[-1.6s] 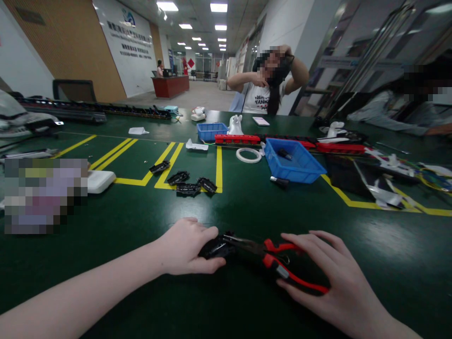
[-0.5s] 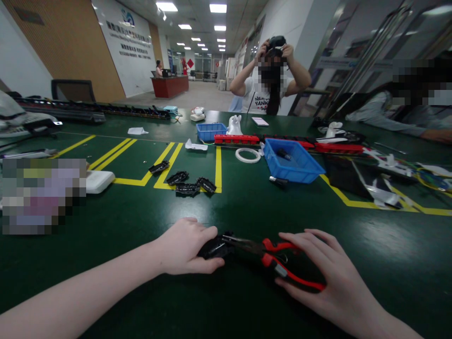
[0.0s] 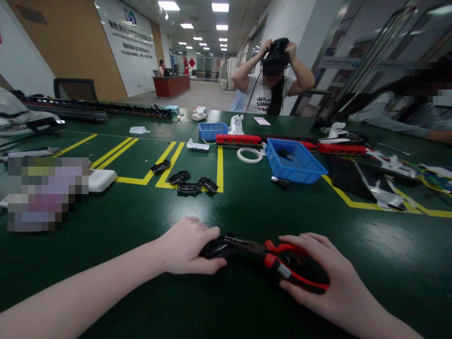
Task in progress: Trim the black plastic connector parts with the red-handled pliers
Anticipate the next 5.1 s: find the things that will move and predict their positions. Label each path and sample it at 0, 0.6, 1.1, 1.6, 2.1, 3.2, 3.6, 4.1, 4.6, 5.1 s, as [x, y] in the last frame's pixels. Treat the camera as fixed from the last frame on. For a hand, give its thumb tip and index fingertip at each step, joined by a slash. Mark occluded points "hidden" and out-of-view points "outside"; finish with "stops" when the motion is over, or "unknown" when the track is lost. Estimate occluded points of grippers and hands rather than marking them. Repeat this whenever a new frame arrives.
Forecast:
red-handled pliers: [271, 254] [270, 256] [269, 258] [269, 260] [268, 264] [267, 264] [266, 263] stops
left hand: [224, 262]/[210, 249] [223, 263]/[218, 244] [220, 264]/[218, 245] [218, 263]/[217, 247] [218, 265]/[218, 249] [218, 264]/[216, 250] [219, 266]/[216, 252] [220, 263]/[216, 252] [220, 265]/[215, 253] [220, 261]/[217, 247]
right hand: [287, 271]/[281, 239] [287, 274]/[280, 240] [286, 278]/[279, 242] [286, 280]/[278, 243] [285, 282]/[276, 244] [283, 284]/[277, 245] [282, 285]/[275, 244] [285, 278]/[278, 238] [284, 283]/[275, 244] [286, 282]/[276, 243]

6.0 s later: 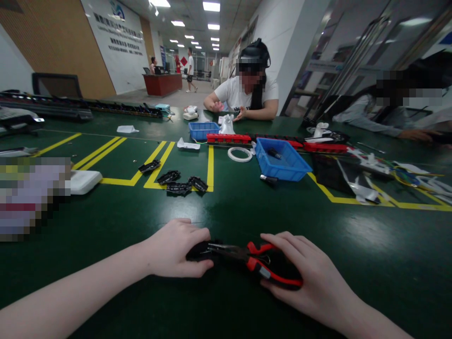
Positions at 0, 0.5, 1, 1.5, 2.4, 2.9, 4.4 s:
left hand: [210, 261]/[204, 252] [209, 266]/[205, 253] [210, 264]/[205, 253] [211, 268]/[204, 252] [211, 271]/[206, 253] [210, 273]/[209, 252] [213, 278]/[205, 254]
right hand: [270, 273]/[261, 236] [270, 285]/[260, 246] [268, 282]/[259, 241] [270, 274]/[261, 237] [269, 280]/[258, 241] [270, 285]/[258, 242] [270, 277]/[260, 241]

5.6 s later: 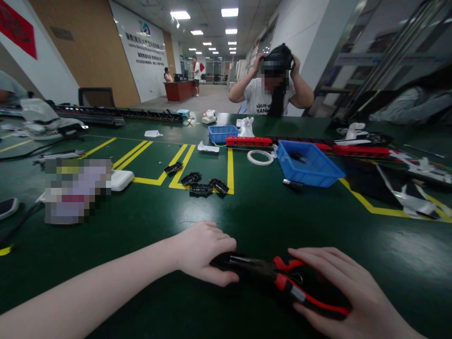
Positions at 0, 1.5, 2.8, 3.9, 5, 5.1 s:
red-handled pliers: [282, 273] [282, 274] [282, 269] [282, 270] [286, 280] [285, 282]
left hand: [236, 281]/[224, 259] [236, 277]/[228, 257] [234, 270]/[226, 255] [234, 276]/[222, 259] [237, 281]/[225, 262] [236, 284]/[225, 264]
right hand: [300, 289]/[290, 252] [303, 291]/[291, 251] [300, 283]/[292, 246] [310, 284]/[286, 250] [309, 308]/[290, 261] [307, 304]/[289, 260]

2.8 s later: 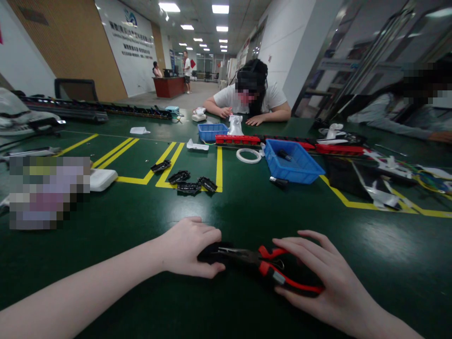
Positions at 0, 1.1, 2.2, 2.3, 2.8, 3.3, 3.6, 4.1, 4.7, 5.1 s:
red-handled pliers: [266, 262] [267, 263] [270, 273] [269, 274] [267, 272] stops
black plastic connector part: [214, 253] [213, 257] stops
left hand: [220, 266]/[214, 251] [221, 272]/[209, 256] [222, 276]/[212, 259] [222, 280]/[212, 261] [222, 278]/[213, 259] [222, 275]/[212, 259] [222, 277]/[212, 258] [221, 278]/[211, 259] [222, 280]/[213, 258] [223, 277]/[212, 258]
right hand: [282, 275]/[275, 240] [292, 275]/[270, 244] [290, 297]/[273, 254] [289, 293]/[273, 254] [286, 286]/[274, 248] [283, 284]/[273, 248] [283, 285]/[273, 249] [283, 289]/[271, 250] stops

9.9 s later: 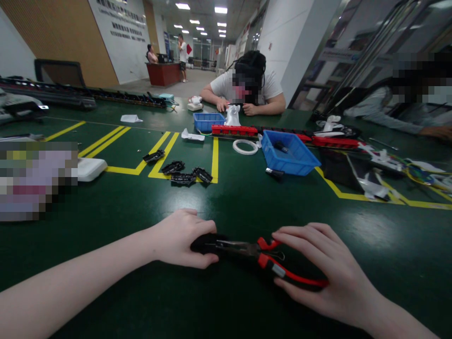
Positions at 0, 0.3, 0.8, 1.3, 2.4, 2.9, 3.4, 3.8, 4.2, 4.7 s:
black plastic connector part: [208, 244] [207, 244] [208, 244] [208, 245] [209, 245] [209, 246] [218, 248] stops
left hand: [215, 257]/[210, 243] [216, 259]/[211, 242] [216, 257]/[211, 242] [215, 257]/[211, 243] [215, 257]/[212, 242] [215, 259]/[222, 237] [214, 254]/[228, 239] stops

